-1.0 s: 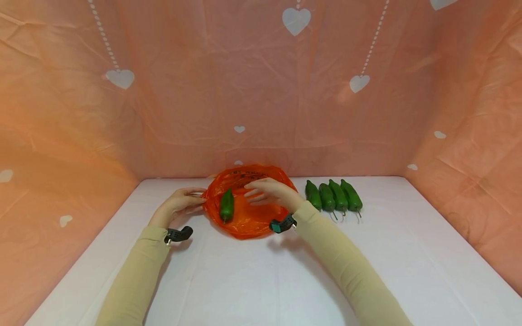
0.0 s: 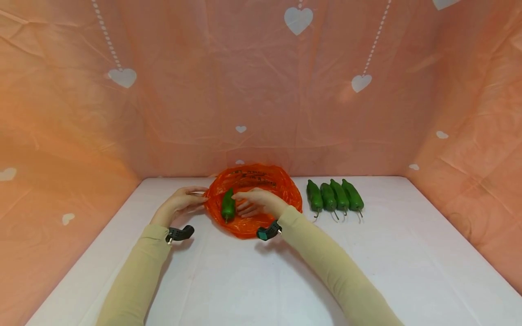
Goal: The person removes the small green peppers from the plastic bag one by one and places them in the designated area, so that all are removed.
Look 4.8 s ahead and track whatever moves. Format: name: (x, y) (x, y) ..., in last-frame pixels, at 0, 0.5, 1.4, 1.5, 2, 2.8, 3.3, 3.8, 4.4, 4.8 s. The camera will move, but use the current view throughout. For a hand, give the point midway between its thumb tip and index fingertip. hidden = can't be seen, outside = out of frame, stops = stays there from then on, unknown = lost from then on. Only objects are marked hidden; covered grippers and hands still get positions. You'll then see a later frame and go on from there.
small green pepper: (228, 206) (228, 206) (226, 206) (226, 206) (229, 206) (233, 205) (238, 200) (246, 195) (259, 189) (272, 185)
right hand: (230, 200) (227, 201) (222, 203) (223, 202) (223, 205) (228, 202) (235, 199) (242, 193) (257, 187) (271, 182)

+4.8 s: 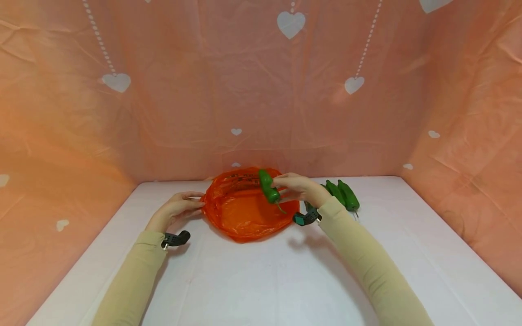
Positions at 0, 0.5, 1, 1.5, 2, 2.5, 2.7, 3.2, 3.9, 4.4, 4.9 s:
small green pepper: (268, 187) (283, 181) (299, 177) (317, 173) (334, 171) (353, 175) (358, 179) (360, 184) (361, 193) hidden hidden
right hand: (267, 184) (284, 180) (301, 177) (318, 172) (336, 169) (355, 176) (358, 178) (360, 182) (360, 190) unknown

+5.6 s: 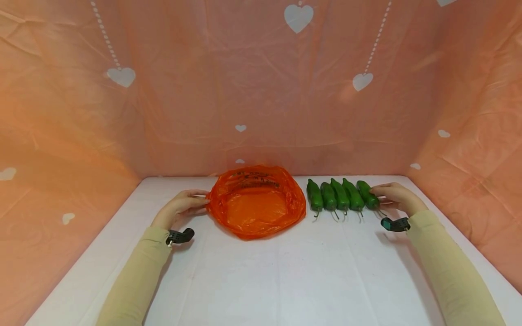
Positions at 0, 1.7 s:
left hand: (204, 197) (188, 191)
right hand: (368, 191) (380, 182)

